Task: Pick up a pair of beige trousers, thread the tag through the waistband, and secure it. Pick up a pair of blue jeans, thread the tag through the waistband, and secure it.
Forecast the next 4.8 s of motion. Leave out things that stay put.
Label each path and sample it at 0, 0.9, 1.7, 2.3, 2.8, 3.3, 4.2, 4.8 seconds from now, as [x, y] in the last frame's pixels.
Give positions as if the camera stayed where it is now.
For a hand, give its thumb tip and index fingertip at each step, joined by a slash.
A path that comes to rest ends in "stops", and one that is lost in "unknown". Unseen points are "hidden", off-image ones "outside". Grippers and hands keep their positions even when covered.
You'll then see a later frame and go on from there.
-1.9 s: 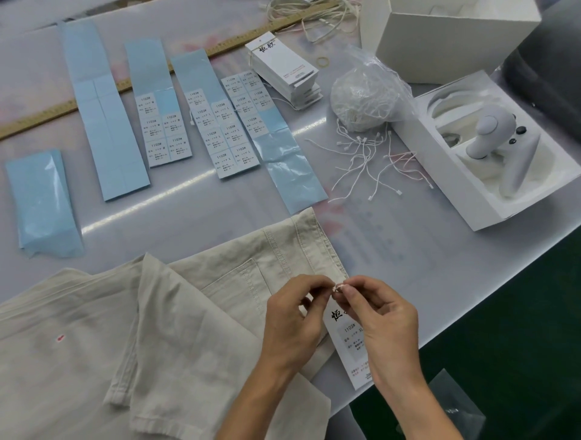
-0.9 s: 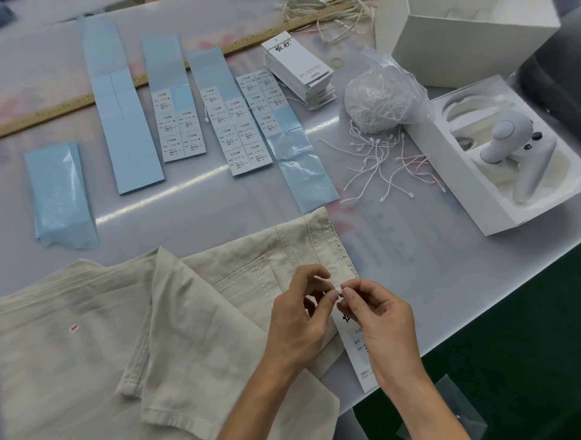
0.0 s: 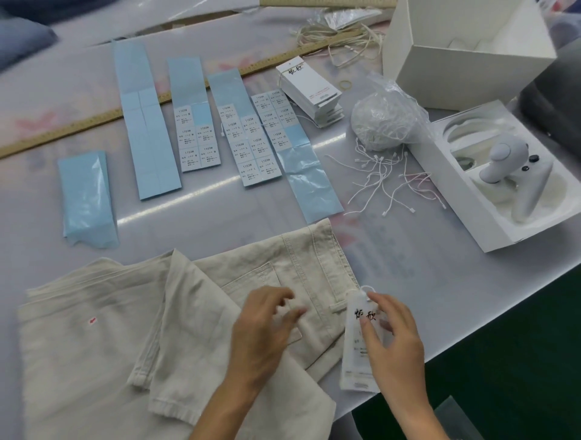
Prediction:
pale grey-beige trousers: [186, 340] [178, 373] [181, 362] [20, 352] stops
white hang tag with string: [362, 340] [320, 300] [291, 324] hidden hidden hidden hidden hidden
left hand: [306, 307]/[294, 297] [176, 329]/[195, 321] [163, 289]/[185, 283] [256, 324]/[270, 322] unknown
right hand: [358, 318]/[365, 293] [321, 284]/[334, 274] [333, 342]/[314, 331] [296, 315]/[283, 284] [314, 237]/[300, 234] outside outside unknown

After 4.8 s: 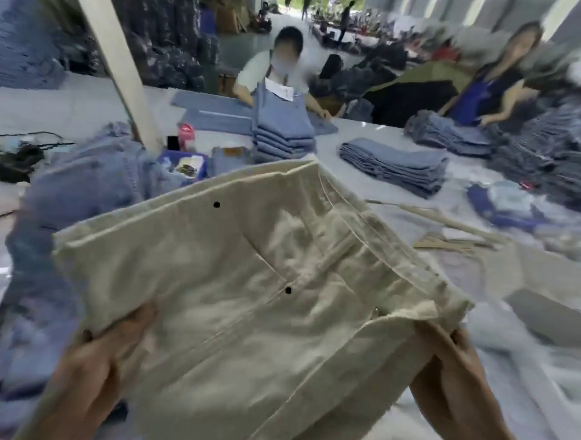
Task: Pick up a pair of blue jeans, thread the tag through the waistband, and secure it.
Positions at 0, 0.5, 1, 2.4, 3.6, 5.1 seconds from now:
khaki beige trousers with dark rivets: [259, 393] outside outside outside outside outside

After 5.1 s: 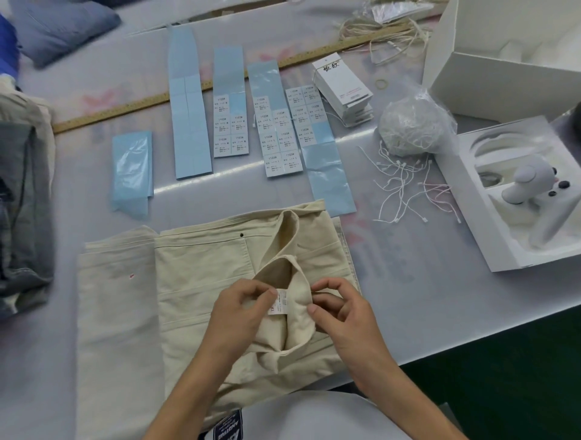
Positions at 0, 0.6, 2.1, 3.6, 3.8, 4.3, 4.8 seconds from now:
khaki beige trousers with dark rivets: [250, 304] [252, 307] [247, 265] stops
small white sticker label: [307, 136] [307, 136] [307, 136] [302, 137] [302, 134] [309, 92] [380, 222]
left hand: [273, 293]/[278, 297] [267, 300]/[272, 289] [309, 178]/[306, 162] [308, 175]/[304, 159] [308, 175]/[305, 159] [308, 176]/[305, 158] [294, 176]/[307, 159]
right hand: [308, 308]/[309, 292] [318, 308]/[319, 292] [312, 150]/[306, 138] [308, 143]/[306, 138] [307, 140]/[307, 139] [319, 92]/[318, 89] [389, 236]/[392, 231]

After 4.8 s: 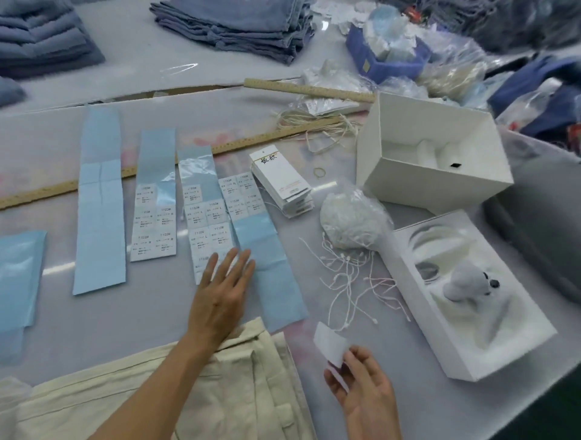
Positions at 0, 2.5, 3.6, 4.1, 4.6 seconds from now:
white hang tag: [280, 172] [281, 167] [270, 142] [278, 234] [157, 402]
small white sticker label: [330, 344] [378, 358] [371, 315] [355, 306] [230, 380]
left hand: [231, 281]/[246, 260] [285, 192]/[281, 197] [270, 129]/[271, 130] [245, 227]/[247, 231] outside
right hand: [342, 357]/[344, 355] [391, 370]/[400, 372] [387, 336]/[391, 331] [371, 324]/[379, 327] [249, 387]/[246, 387]

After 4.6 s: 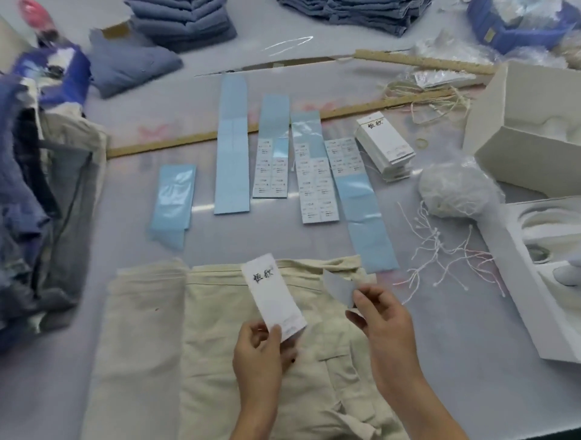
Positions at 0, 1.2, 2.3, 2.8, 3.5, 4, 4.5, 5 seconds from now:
white hang tag: [273, 297] [294, 311] [303, 325] [302, 323] [299, 331] [299, 332] [304, 331] [311, 338]
small white sticker label: [339, 288] [291, 314] [301, 331] [301, 328] [298, 337] [299, 337] [305, 336] [310, 343]
left hand: [275, 330]/[274, 329] [284, 335]/[296, 326] [291, 336]/[287, 342] [305, 290]/[291, 285] [299, 295]/[293, 283] [298, 295]/[292, 281] [292, 292]/[290, 286] [291, 297]/[288, 298]
right hand: [354, 295]/[352, 294] [306, 319]/[305, 322] [406, 283]/[402, 275] [413, 282]/[411, 281] [425, 280]/[423, 269] [433, 270]/[432, 260] [404, 269]/[409, 262] [405, 271]/[405, 271]

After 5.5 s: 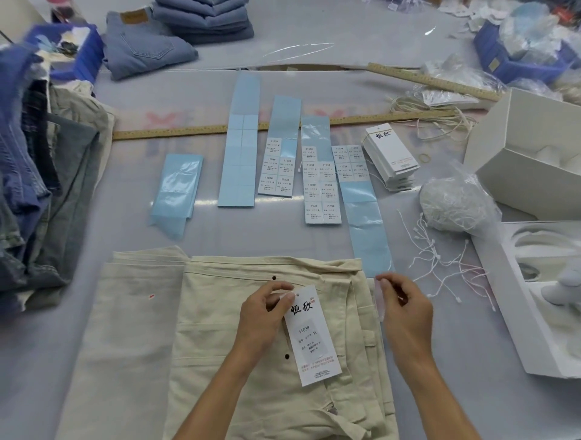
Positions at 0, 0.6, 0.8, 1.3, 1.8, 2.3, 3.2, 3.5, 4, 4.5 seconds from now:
white hang tag: [311, 335] [314, 340] [314, 341] [314, 343] [314, 345] [312, 344] [302, 339] [304, 354] [305, 358] [335, 362]
small white sticker label: [310, 339] [314, 345] [314, 347] [313, 348] [314, 351] [314, 347] [310, 356] [308, 359] [308, 360] [332, 368]
thin white tag string: [377, 287] [322, 302] [328, 304] [323, 297] [314, 301] [306, 301] [292, 306] [280, 308] [291, 302] [363, 331]
left hand: [293, 293]/[294, 287] [296, 298]/[300, 294] [295, 299]/[299, 295] [296, 299]/[300, 296] [295, 301]/[300, 297] [293, 299]/[301, 295] [296, 310]/[297, 305] [262, 301]/[263, 299] [282, 306]/[291, 297] [337, 345]/[333, 305]
right hand: [384, 283]/[377, 278] [319, 302]/[314, 292] [318, 306]/[317, 294] [329, 302]/[322, 291] [317, 302]/[311, 293] [313, 302]/[308, 292] [302, 315]/[297, 309] [307, 324]/[303, 316] [299, 313]/[298, 299] [368, 342]/[366, 333]

